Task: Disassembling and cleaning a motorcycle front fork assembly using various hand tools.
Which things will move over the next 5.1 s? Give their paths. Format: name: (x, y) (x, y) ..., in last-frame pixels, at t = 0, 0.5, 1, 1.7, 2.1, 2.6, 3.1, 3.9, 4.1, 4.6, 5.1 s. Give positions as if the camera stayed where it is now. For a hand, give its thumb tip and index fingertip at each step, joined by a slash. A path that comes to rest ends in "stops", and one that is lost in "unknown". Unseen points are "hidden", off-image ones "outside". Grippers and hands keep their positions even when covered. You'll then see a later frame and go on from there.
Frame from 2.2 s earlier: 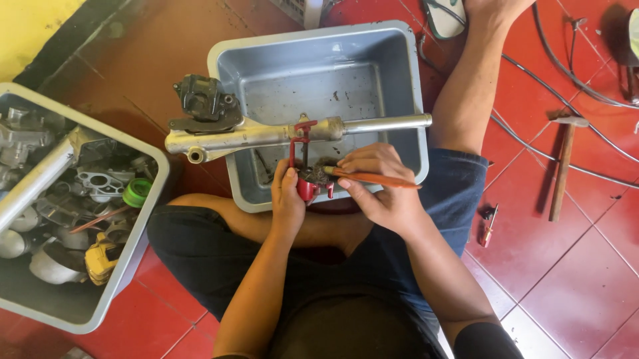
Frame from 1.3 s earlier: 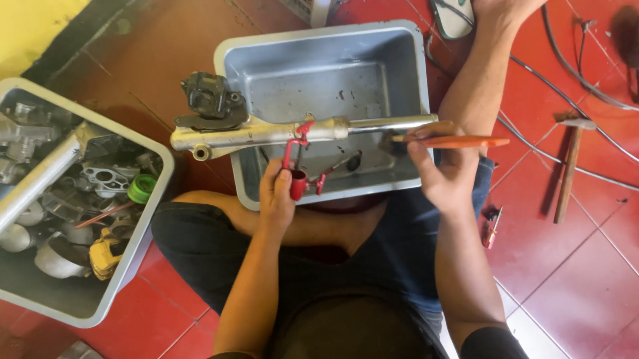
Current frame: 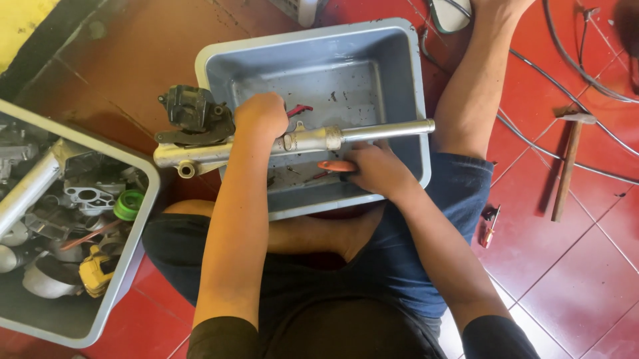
orange-handled paintbrush: (344, 166) (391, 201) (380, 202) (365, 238) (395, 212) (387, 213) (387, 202) (389, 192) (390, 190) (352, 170) (335, 151)
red metal bracket with cup: (294, 112) (279, 119) (279, 119) (279, 119) (279, 119) (279, 119) (279, 119) (279, 119) (279, 119) (279, 119) (318, 163)
black ring cap: (347, 177) (348, 183) (335, 190) (312, 199) (324, 207) (325, 209) (320, 201) (327, 191) (335, 179) hidden hidden
left hand: (273, 117)/(275, 119) (301, 186)/(307, 176) (321, 193)/(329, 191) (280, 183)/(319, 180) (303, 188)/(332, 192) (307, 184)/(331, 197) (296, 179)/(326, 187) (309, 178)/(312, 200) (314, 181)/(321, 199) (290, 140)/(280, 108) (301, 177)/(305, 154)
right hand: (351, 178)/(344, 163) (352, 194)/(356, 193) (332, 201)/(347, 190) (323, 223)/(331, 210) (358, 218)/(367, 196) (353, 202)/(360, 204) (356, 190)/(361, 195) (364, 181)/(363, 188) (365, 180)/(362, 190) (366, 169)/(360, 162) (345, 144)/(347, 136)

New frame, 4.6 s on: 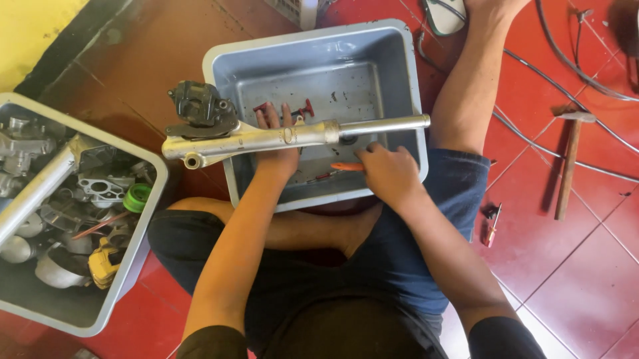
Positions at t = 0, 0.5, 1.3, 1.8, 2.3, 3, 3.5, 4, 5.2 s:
orange-handled paintbrush: (354, 167) (339, 150) (373, 153) (388, 198) (376, 225) (370, 239) (378, 204) (379, 198) (378, 170)
red metal bracket with cup: (285, 112) (320, 157) (297, 189) (317, 189) (320, 190) (319, 194) (319, 201) (318, 205) (322, 200)
black ring cap: hidden hidden (358, 163) (348, 190) (338, 192) (331, 195) (332, 192) (331, 194) (336, 177)
left hand: (294, 139)/(285, 107) (305, 174)/(308, 152) (285, 173)/(299, 177) (304, 177)/(320, 181) (306, 178)/(321, 183) (305, 178)/(322, 186) (306, 176)/(323, 184) (302, 185)/(330, 189) (336, 203)/(324, 192)
right hand: (368, 166)/(362, 158) (348, 143)/(350, 135) (361, 175)/(358, 152) (348, 201)/(349, 175) (338, 199)/(347, 194) (337, 207)/(339, 210) (327, 214)/(339, 169) (330, 215)/(338, 171) (336, 189)/(343, 160)

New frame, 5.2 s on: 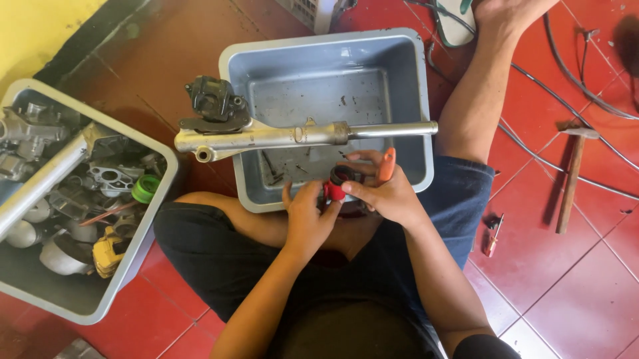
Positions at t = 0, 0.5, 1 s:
orange-handled paintbrush: (385, 170) (383, 197) (374, 207)
red metal bracket with cup: (333, 192) (327, 201) (327, 210)
black ring cap: (344, 176) (338, 193) (331, 207)
left hand: (342, 202)/(331, 191) (347, 215)/(342, 187) (327, 221)/(338, 194)
right hand: (344, 187)/(351, 160) (336, 212)/(343, 172) (333, 227)/(333, 189)

